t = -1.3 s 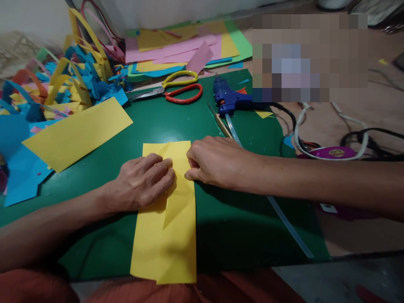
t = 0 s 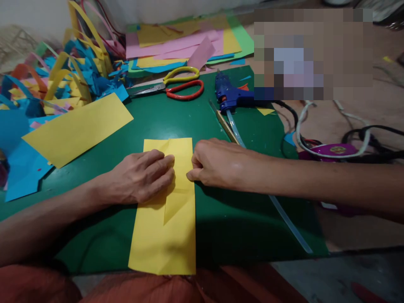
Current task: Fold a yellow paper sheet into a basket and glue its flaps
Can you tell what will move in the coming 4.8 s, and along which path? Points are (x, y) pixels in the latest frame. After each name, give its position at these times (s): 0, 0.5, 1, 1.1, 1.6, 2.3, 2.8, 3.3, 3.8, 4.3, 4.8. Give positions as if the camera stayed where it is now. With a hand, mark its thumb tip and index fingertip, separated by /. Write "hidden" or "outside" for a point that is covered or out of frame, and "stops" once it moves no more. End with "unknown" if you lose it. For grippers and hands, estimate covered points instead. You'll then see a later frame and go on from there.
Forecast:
creased yellow paper sheet: (165, 205) (166, 206) (165, 205) (165, 205) (165, 206) (165, 205) (165, 206) (167, 215) (168, 215) (167, 208) (168, 207)
left hand: (168, 175)/(172, 172) (166, 171)/(168, 173) (165, 170)/(168, 173) (165, 170)/(168, 172) (166, 171)/(168, 173) (165, 171)/(166, 174) (166, 171)/(166, 173) (180, 192)/(176, 190) (184, 191)/(178, 190) (177, 172)/(186, 173) (173, 170)/(171, 174)
right hand: (195, 171)/(200, 172) (188, 159)/(192, 158) (186, 167)/(194, 165) (187, 168)/(195, 165) (192, 171)/(201, 172) (194, 175)/(205, 175) (196, 176)/(210, 180) (197, 176)/(209, 177) stops

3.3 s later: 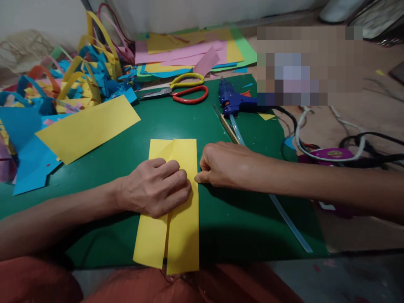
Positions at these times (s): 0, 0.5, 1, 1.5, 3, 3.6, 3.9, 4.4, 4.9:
creased yellow paper sheet: (172, 212) (173, 212) (173, 205) (173, 204) (174, 205) (178, 205) (184, 212) (187, 213) (187, 205)
left hand: (185, 190)/(182, 189) (189, 189)/(183, 189) (184, 171)/(191, 172) (179, 169)/(177, 173) (182, 159)/(182, 160) (175, 158)/(179, 160) (173, 161)/(178, 164) (172, 161)/(176, 164) (168, 161)/(177, 165)
right hand: (201, 176)/(212, 177) (201, 176)/(210, 177) (202, 175)/(208, 176) (202, 175)/(211, 176) (200, 175)/(218, 176) (199, 167)/(212, 168) (197, 154)/(202, 161) (190, 163)/(188, 171) (193, 153)/(192, 162)

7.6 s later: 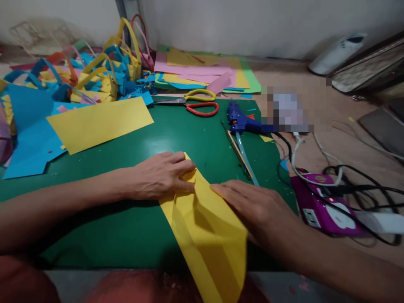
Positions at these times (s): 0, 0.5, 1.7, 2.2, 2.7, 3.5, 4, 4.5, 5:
creased yellow paper sheet: (208, 223) (191, 210) (159, 213) (158, 221) (156, 221) (149, 212) (154, 218) (162, 217) (169, 219)
left hand: (181, 187)/(188, 186) (183, 180)/(177, 181) (192, 179)/(185, 181) (187, 179)/(173, 186) (187, 177)/(190, 175) (180, 173)/(187, 161) (172, 170)/(184, 154) (174, 170)/(179, 154) (174, 171)/(175, 157)

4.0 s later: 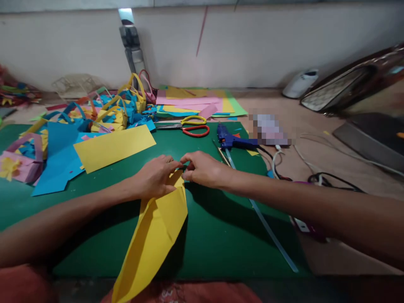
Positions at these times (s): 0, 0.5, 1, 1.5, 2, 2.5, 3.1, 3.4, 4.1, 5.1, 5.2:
creased yellow paper sheet: (157, 229) (163, 229) (170, 231) (170, 230) (175, 230) (194, 208) (200, 213) (201, 214) (203, 206) (204, 213) (201, 214)
left hand: (172, 184)/(182, 169) (173, 184)/(177, 170) (173, 184)/(174, 173) (172, 184)/(173, 169) (175, 181)/(176, 169) (175, 164)/(174, 167) (174, 169)/(178, 167) (174, 175)/(179, 173) (178, 181)/(181, 179) (173, 188)/(180, 186) (173, 188)/(181, 186)
right hand: (187, 175)/(180, 168) (183, 176)/(176, 163) (184, 178)/(180, 173) (181, 178)/(174, 173) (181, 173)/(175, 169) (199, 155)/(191, 148) (212, 175)/(200, 172) (216, 176)/(204, 174) (218, 177)/(208, 166) (221, 185)/(205, 184) (221, 184)/(204, 185)

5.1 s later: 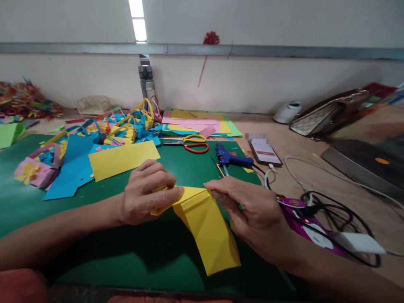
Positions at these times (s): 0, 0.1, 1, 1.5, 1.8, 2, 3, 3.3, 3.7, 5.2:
creased yellow paper sheet: (202, 217) (200, 217) (202, 179) (211, 166) (206, 152) (200, 144) (196, 175) (196, 176) (196, 177) (189, 171)
left hand: (177, 195)/(183, 194) (177, 194)/(183, 193) (178, 168)/(183, 168) (183, 173)/(188, 165) (199, 188)/(194, 163) (202, 200)/(197, 173) (182, 172)/(185, 164) (181, 173)/(185, 167) (182, 174)/(183, 166) (177, 165)/(178, 163)
right hand: (216, 194)/(204, 193) (216, 193)/(203, 193) (173, 252)/(162, 209) (181, 199)/(177, 169) (192, 172)/(187, 167) (195, 165)/(189, 161) (185, 188)/(177, 175) (185, 191)/(175, 171) (185, 192)/(173, 175) (187, 182)/(180, 169)

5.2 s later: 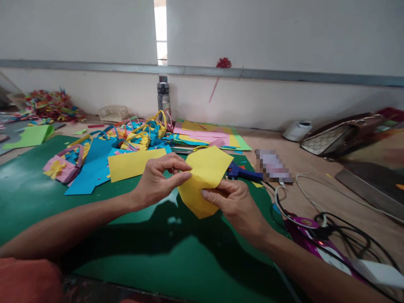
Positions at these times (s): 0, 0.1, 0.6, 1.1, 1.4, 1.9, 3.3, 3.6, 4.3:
creased yellow paper sheet: (202, 179) (200, 174) (190, 171) (186, 170) (189, 168) (191, 175) (185, 182) (194, 184) (194, 189)
left hand: (192, 173)/(192, 172) (189, 170)/(191, 170) (173, 153)/(175, 146) (151, 153)/(161, 159) (159, 166)/(172, 171) (166, 174)/(168, 176) (135, 146)/(137, 151) (167, 270)/(186, 256) (176, 233)/(187, 222)
right hand: (200, 190)/(193, 177) (202, 188)/(193, 175) (204, 185)/(193, 174) (209, 176)/(204, 166) (207, 174)/(203, 166) (201, 183)/(198, 186) (192, 209)/(191, 210) (184, 215)/(185, 214) (195, 228)/(186, 224)

